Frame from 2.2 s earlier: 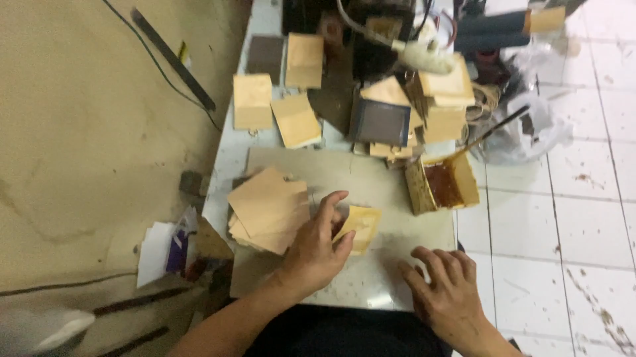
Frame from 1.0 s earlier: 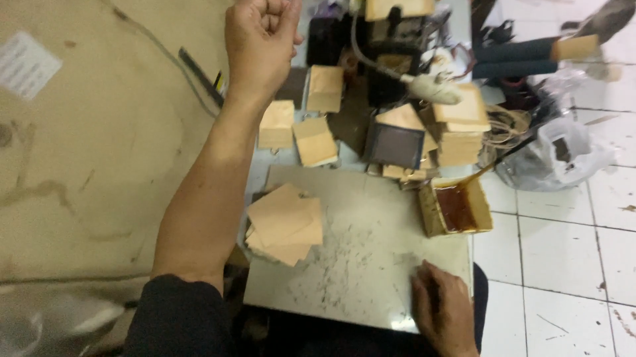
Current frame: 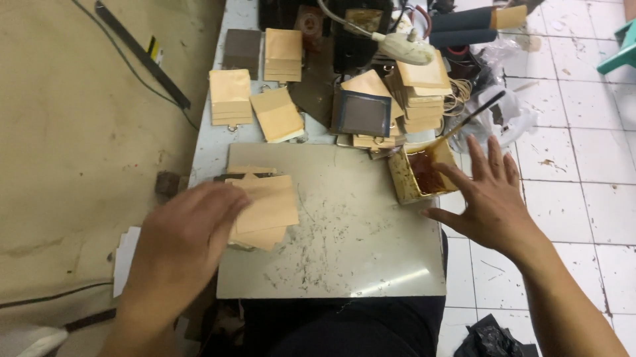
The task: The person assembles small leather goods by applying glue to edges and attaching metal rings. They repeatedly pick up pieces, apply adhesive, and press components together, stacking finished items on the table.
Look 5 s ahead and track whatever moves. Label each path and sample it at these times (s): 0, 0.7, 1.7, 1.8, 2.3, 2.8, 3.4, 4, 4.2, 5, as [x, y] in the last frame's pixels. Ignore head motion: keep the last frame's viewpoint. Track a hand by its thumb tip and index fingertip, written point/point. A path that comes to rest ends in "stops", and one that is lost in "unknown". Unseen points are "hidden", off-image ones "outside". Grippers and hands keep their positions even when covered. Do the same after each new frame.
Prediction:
tan leather panel with glued border and pale lining: [290, 218] [346, 259] [348, 248] [348, 248] [349, 246] [349, 245] [353, 233] [347, 237] stops
left hand: [244, 211]/[244, 200] [358, 238]/[364, 234] [349, 239]/[347, 222] [348, 238]/[347, 222] [352, 238]/[347, 221] [346, 234]/[344, 229] [341, 233]/[339, 211] [349, 236]/[334, 214] stops
right hand: [425, 214]/[434, 164] [439, 214]/[434, 180] [381, 242]/[363, 228] [380, 242]/[362, 227] [386, 267]/[367, 244] [394, 279]/[376, 263] [431, 204]/[432, 161] [458, 271]/[448, 245] [441, 288]/[439, 274] [381, 255]/[362, 237]

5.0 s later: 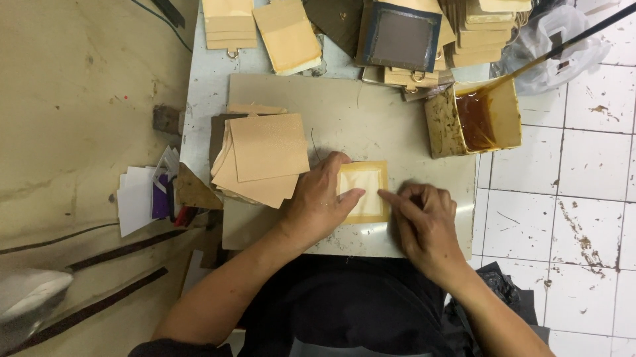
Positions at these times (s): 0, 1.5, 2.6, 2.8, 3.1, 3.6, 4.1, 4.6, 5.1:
tan leather panel with glued border and pale lining: [362, 192] [364, 194] [361, 188] [360, 186] [262, 132] [233, 133] stops
square yellow glue tub with brush: [473, 118] [473, 118] [473, 118] [473, 118] [473, 118] [473, 118] [469, 122] [487, 124] [469, 108]
left hand: [359, 191]/[347, 163] [358, 195]/[350, 164] [356, 188]/[347, 148] [352, 194]/[343, 149] [244, 140]/[198, 84] [439, 203]/[412, 117] [470, 165]/[447, 79] [477, 182]/[443, 58] [215, 37]/[196, 50]
right hand: [399, 212]/[380, 192] [400, 208]/[384, 193] [403, 237]/[387, 217] [431, 214]/[414, 209] [427, 202]/[421, 174] [555, 149]/[542, 124] [507, 145]/[497, 115] [531, 189]/[527, 170] [416, 207]/[429, 167]

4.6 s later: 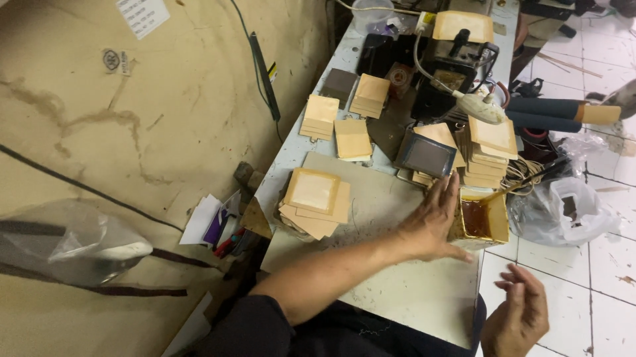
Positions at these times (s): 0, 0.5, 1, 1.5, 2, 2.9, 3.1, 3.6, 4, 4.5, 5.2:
tan card holder with slots and metal ring: [319, 117] [319, 117] [316, 121] [321, 107] [326, 76] [384, 217] [390, 256] [390, 256] [390, 252] [393, 239] [389, 225]
tan card holder with metal ring and protruding white lining: [353, 139] [353, 139] [353, 139] [353, 139] [353, 139] [353, 139] [353, 139] [353, 139] [352, 119] [352, 124] [353, 131]
square yellow glue tub with brush: [481, 218] [471, 210] stops
left hand: [476, 263]/[455, 175] [308, 135]/[292, 139] [303, 138]/[297, 135] [322, 128]/[301, 121] [306, 67]/[310, 60] [390, 176]/[406, 178] [396, 227]/[411, 207] [318, 188]/[314, 187] [367, 142]/[357, 141] [373, 135]/[359, 135] [435, 153]/[430, 150]
right hand: [520, 284]/[518, 270] [427, 282]/[442, 253] [423, 280]/[433, 259] [432, 260]/[444, 237] [426, 268]/[437, 244] [431, 271]/[442, 245] [433, 270]/[444, 244] [413, 279]/[430, 248] [393, 291]/[404, 263] [394, 277]/[408, 249] [403, 275]/[418, 250]

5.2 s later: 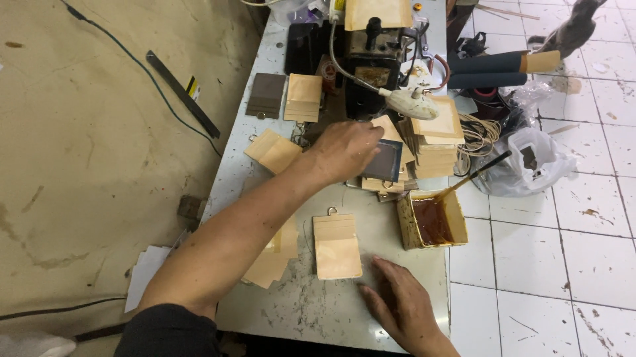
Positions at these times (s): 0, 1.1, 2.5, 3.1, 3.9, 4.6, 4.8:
tan card holder with slots and metal ring: [337, 246] [337, 246] [341, 239] [344, 263] stops
plain tan leather pocket panel: [436, 118] [436, 118] [431, 118] [397, 186] [335, 310] [339, 293] [340, 292]
left hand: [377, 151]/[371, 148] [403, 30]/[386, 39] [347, 238]/[334, 197] [343, 274]/[322, 227] [328, 302]/[330, 295] [316, 278]/[313, 293] [317, 278]/[311, 292]
right hand: [365, 291]/[376, 261] [510, 239]/[564, 233] [444, 104]/[439, 80] [458, 260]/[449, 244] [365, 294]/[387, 257] [367, 279]/[384, 247] [367, 277]/[384, 247]

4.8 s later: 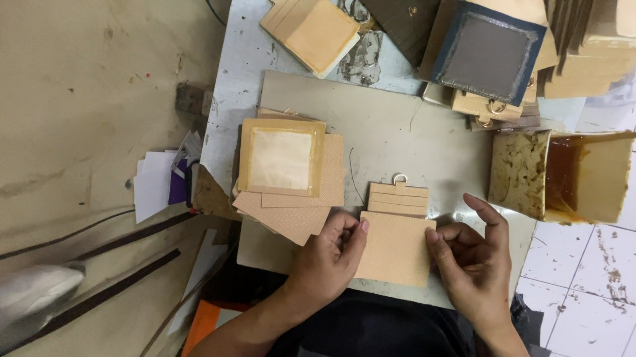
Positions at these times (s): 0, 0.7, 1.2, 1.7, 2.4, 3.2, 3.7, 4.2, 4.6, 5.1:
plain tan leather pocket panel: [394, 249] [403, 240] [402, 241] [402, 241] [396, 242] [404, 242] [398, 245] [396, 246] [402, 249] [408, 250]
left hand: [366, 228]/[356, 242] [367, 224]/[356, 242] [367, 225]/[356, 240] [368, 225]/[357, 240] [367, 225]/[354, 237] [372, 229]/[357, 214] [370, 224]/[360, 208] [369, 223]/[360, 210] [369, 220]/[362, 204] [378, 220]/[368, 198]
right hand: [434, 236]/[464, 199] [433, 232]/[468, 195] [431, 231]/[466, 192] [430, 230]/[466, 192] [428, 230]/[466, 191] [437, 233]/[480, 199] [426, 226]/[465, 188] [426, 227]/[463, 187] [436, 230]/[477, 191] [433, 233]/[466, 186]

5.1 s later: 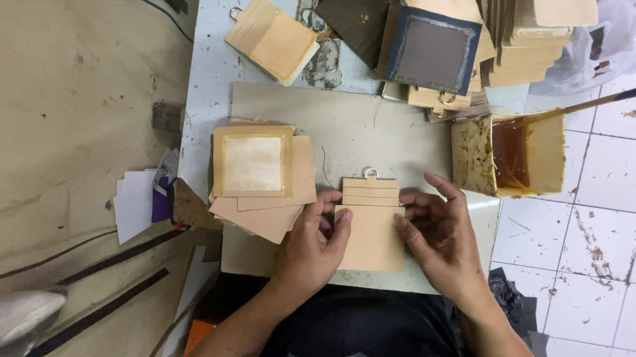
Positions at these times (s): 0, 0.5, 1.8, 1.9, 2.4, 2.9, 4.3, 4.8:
tan card holder with slots and metal ring: [371, 196] [391, 228] [388, 216] [388, 215] [388, 213] [389, 211] [387, 208] [387, 205]
plain tan leather pocket panel: [370, 238] [389, 250] [388, 263] [387, 263] [386, 263] [383, 260] [387, 258] [383, 255]
left hand: [350, 217]/[341, 197] [355, 241]/[351, 226] [359, 242]/[356, 226] [360, 242]/[357, 226] [355, 241]/[355, 225] [352, 239]/[351, 225] [354, 231]/[355, 220] [353, 229]/[352, 218]
right hand: [402, 224]/[426, 177] [427, 251]/[472, 211] [431, 238]/[459, 193] [428, 235]/[457, 193] [426, 234]/[453, 192] [425, 231]/[449, 191] [426, 228]/[454, 188] [423, 225]/[452, 186]

